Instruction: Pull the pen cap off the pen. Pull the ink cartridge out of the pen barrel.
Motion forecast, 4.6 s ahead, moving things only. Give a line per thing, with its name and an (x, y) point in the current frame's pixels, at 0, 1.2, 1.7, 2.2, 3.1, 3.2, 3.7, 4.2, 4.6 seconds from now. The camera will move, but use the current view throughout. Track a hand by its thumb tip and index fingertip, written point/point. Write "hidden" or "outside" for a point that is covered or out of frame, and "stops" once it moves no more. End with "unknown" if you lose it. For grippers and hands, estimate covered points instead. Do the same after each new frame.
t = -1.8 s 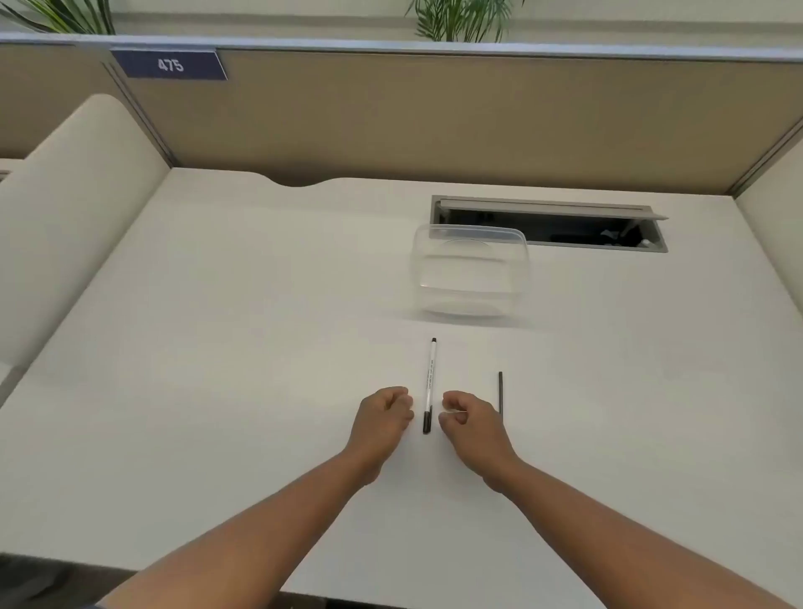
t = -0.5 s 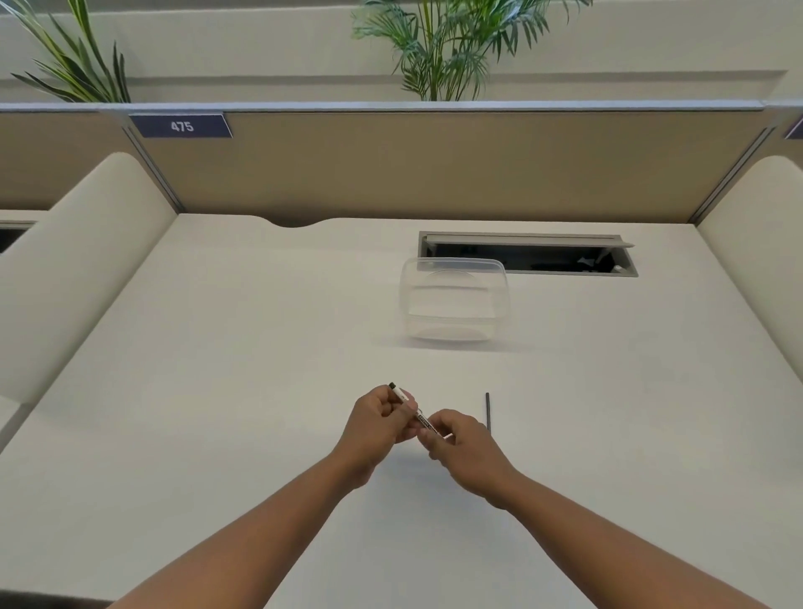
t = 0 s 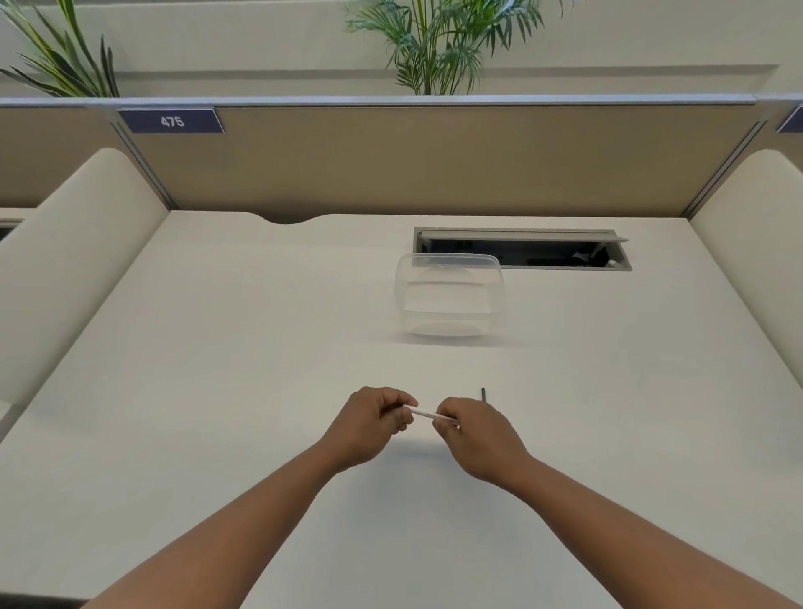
white pen barrel with black end: (434, 416) (471, 427) (481, 441) (480, 443) (483, 443) (482, 443) (484, 445) (483, 447) (477, 445)
left hand: (403, 411)/(414, 409) (418, 429)/(402, 442) (426, 435)/(411, 442) (429, 439)/(408, 448) (426, 442)/(407, 454) (425, 443)/(405, 453) (430, 444)/(405, 455) (429, 446)/(407, 456) (424, 434)/(403, 446)
right hand: (440, 417)/(441, 429) (433, 427)/(453, 438) (445, 435)/(452, 451) (457, 447)/(451, 456) (455, 448)/(451, 457) (453, 448)/(451, 456) (460, 454)/(454, 460) (459, 455)/(452, 461) (440, 442)/(446, 454)

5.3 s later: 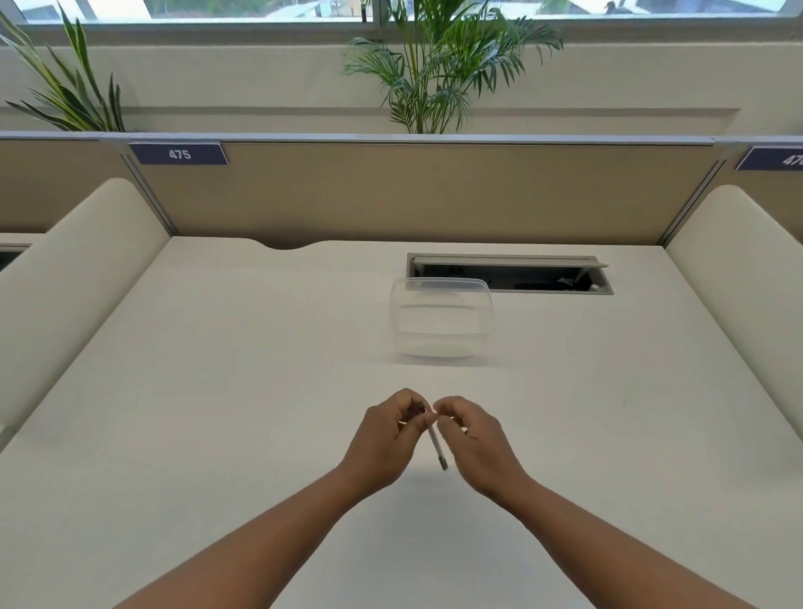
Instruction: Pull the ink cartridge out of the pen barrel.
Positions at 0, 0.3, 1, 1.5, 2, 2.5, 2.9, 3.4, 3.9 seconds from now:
white pen barrel with black end: (434, 437) (424, 430) (396, 424) (398, 427) stops
left hand: (429, 416)/(430, 419) (443, 426)/(439, 436) (439, 426)/(439, 422) (439, 430)/(437, 428) (439, 433)/(438, 433) (439, 435)/(437, 435) (441, 435)/(437, 437) (445, 436)/(429, 447) (439, 434)/(447, 435)
right hand: (440, 413)/(433, 420) (442, 409)/(456, 435) (454, 433)/(454, 427) (452, 425)/(453, 435) (453, 435)/(452, 437) (453, 435)/(453, 439) (451, 436)/(453, 441) (458, 441)/(457, 447) (461, 437)/(457, 442)

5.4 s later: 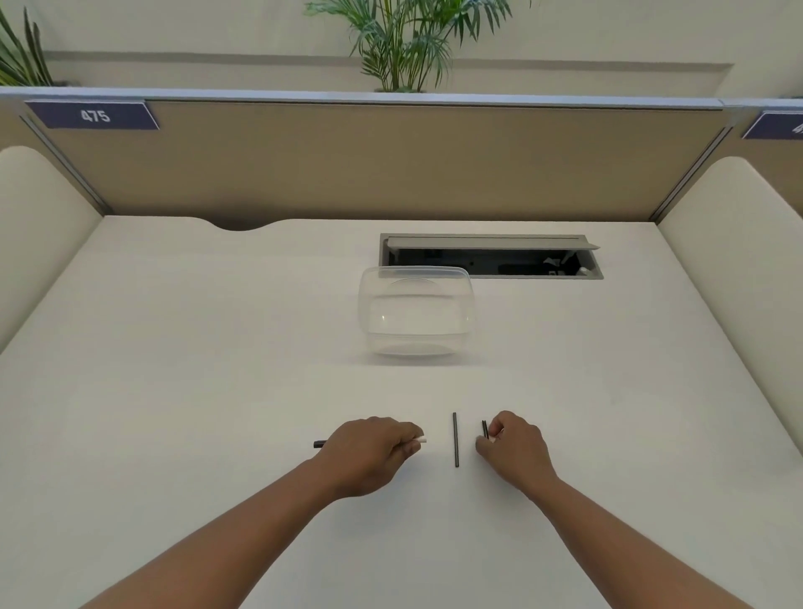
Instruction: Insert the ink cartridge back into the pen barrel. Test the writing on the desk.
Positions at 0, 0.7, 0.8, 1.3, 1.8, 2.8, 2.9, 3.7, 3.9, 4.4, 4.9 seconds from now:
white pen barrel with black end: (370, 442) (386, 441) (387, 443) (395, 450) (406, 445) (454, 424) (451, 421) (445, 414) (439, 430) stops
left hand: (415, 438)/(401, 448) (390, 438)/(387, 453) (390, 441)/(385, 454) (392, 459)/(386, 459) (389, 450)/(391, 453) (362, 503)/(379, 408) stops
right hand: (483, 441)/(492, 439) (454, 436)/(450, 403) (441, 441)/(435, 412) (436, 448)/(423, 444) (424, 451)/(415, 428) (445, 426)/(443, 424) (442, 423)/(442, 426) (439, 415)/(441, 425) (438, 432)/(435, 441) (441, 432)/(444, 439) (436, 420)/(441, 432)

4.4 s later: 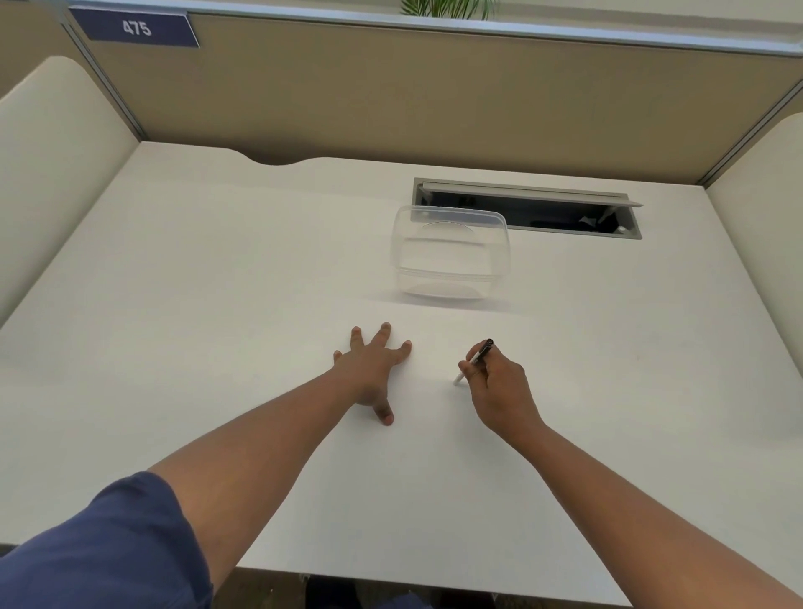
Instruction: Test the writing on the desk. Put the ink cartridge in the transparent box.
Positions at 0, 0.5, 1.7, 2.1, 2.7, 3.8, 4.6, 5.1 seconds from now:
white pen barrel with black end: (473, 362) (472, 357) (470, 357) (470, 357) (470, 353) (415, 348) (385, 369) (388, 365)
shorter dark blue ink cartridge: hidden hidden hidden hidden hidden hidden (464, 376) (466, 311)
left hand: (386, 424)/(406, 341) (386, 425)/(407, 341) (387, 424)/(406, 341) (386, 425)/(406, 341) (462, 381)/(468, 370) (444, 385)/(428, 388) (403, 372)/(408, 373) (408, 364)/(412, 368)
right hand: (468, 364)/(471, 370) (465, 351)/(469, 362) (466, 352)/(469, 362) (465, 350)/(471, 361) (466, 347)/(467, 356) (456, 379)/(464, 395) (478, 378)/(474, 383) (478, 313)/(476, 322)

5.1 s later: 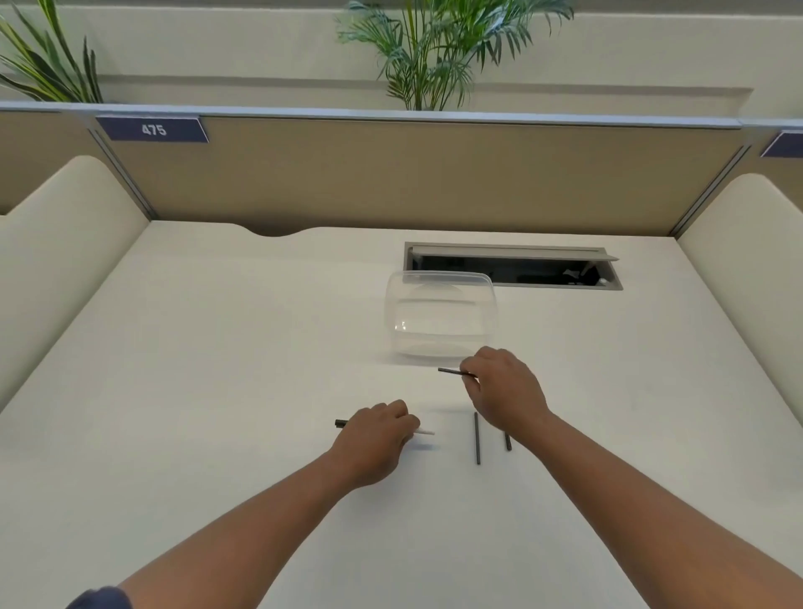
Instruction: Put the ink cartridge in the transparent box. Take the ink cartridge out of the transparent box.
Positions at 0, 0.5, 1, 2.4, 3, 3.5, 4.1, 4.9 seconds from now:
white pen barrel with black end: (385, 428) (391, 405) (393, 400) (395, 418) (409, 453) (406, 452) (403, 456) (401, 456)
shorter dark blue ink cartridge: (458, 372) (444, 315) (435, 322) (440, 327) stops
left hand: (405, 427)/(409, 430) (399, 405)/(414, 403) (403, 399)/(420, 394) (400, 415)/(424, 405) (418, 450)/(427, 445) (412, 453)/(419, 451) stops
right hand: (470, 372)/(469, 381) (457, 316)/(451, 322) (452, 322)/(442, 327) (452, 408)/(445, 398) (453, 445)/(448, 445) (475, 456)/(473, 449) (476, 454)/(483, 463) (480, 465)/(480, 467)

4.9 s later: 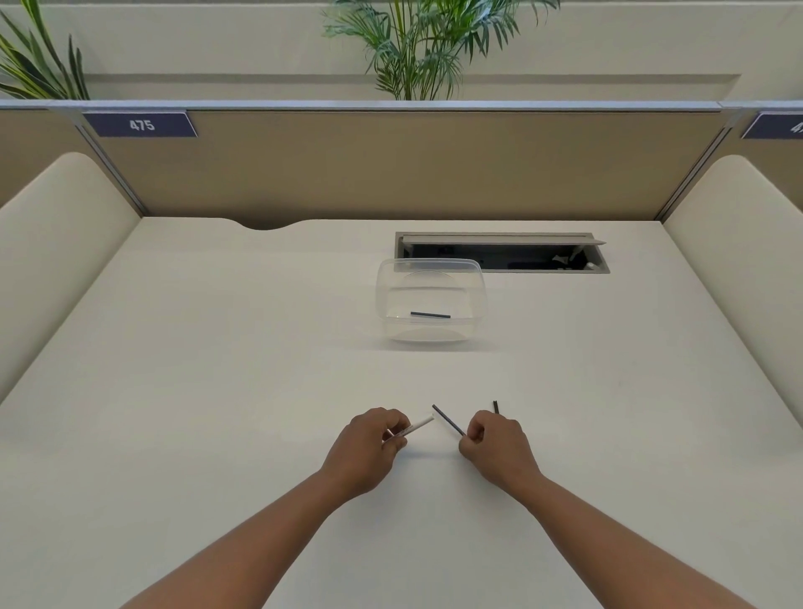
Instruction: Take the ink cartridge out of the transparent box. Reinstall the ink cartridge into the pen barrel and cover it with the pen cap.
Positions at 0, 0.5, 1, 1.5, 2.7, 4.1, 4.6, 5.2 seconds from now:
white pen barrel with black end: (394, 437) (393, 433) (393, 430) (394, 427) (395, 422) (394, 414) stops
short black pen cap piece: (497, 411) (497, 411) hidden hidden hidden (497, 413) (488, 410) (441, 390)
long thin dark ink cartridge: (453, 424) (456, 423) (457, 417) (455, 398) (448, 381) hidden hidden hidden
left hand: (400, 438)/(409, 435) (397, 435)/(407, 427) (398, 432)/(405, 427) (399, 429)/(403, 425) (401, 425)/(404, 419) (398, 417)/(398, 416) (397, 416)/(402, 412) (401, 414)/(414, 407)
right hand: (471, 444)/(472, 446) (473, 439)/(462, 434) (470, 428)/(467, 423) (465, 409)/(467, 407) (458, 374)/(462, 374) (492, 426)/(504, 424) (491, 420)/(493, 427) (453, 399)/(447, 397)

